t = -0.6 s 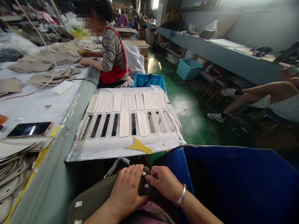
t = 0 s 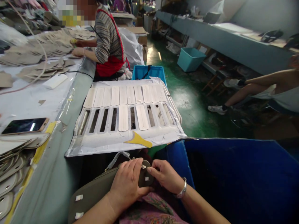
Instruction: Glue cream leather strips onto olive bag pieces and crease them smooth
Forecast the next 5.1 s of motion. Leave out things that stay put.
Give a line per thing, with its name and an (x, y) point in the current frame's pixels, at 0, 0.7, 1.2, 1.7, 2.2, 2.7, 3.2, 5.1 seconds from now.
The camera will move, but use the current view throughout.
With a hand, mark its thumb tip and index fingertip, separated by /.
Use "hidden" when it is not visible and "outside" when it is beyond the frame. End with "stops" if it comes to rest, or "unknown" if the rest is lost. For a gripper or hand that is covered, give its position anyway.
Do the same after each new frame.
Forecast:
olive bag with studded base panel: (111, 188) (108, 193) (106, 198) (101, 199) (100, 198) (98, 202) (106, 193) hidden
left hand: (147, 185)/(144, 161) (151, 192)/(147, 161) (52, 207)/(51, 223) (60, 212)/(58, 221) (55, 211)/(66, 192) (55, 211)/(70, 191) (88, 210)/(86, 178) unknown
right hand: (149, 169)/(154, 175) (146, 171)/(149, 166) (97, 207)/(89, 181) (82, 222)/(66, 204) (86, 218)/(67, 203) outside/(71, 191) (130, 156)/(132, 157) unknown

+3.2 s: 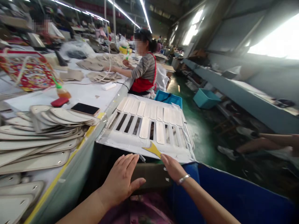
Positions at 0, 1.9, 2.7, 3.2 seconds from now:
olive bag with studded base panel: (146, 175) hidden (144, 183) (144, 186)

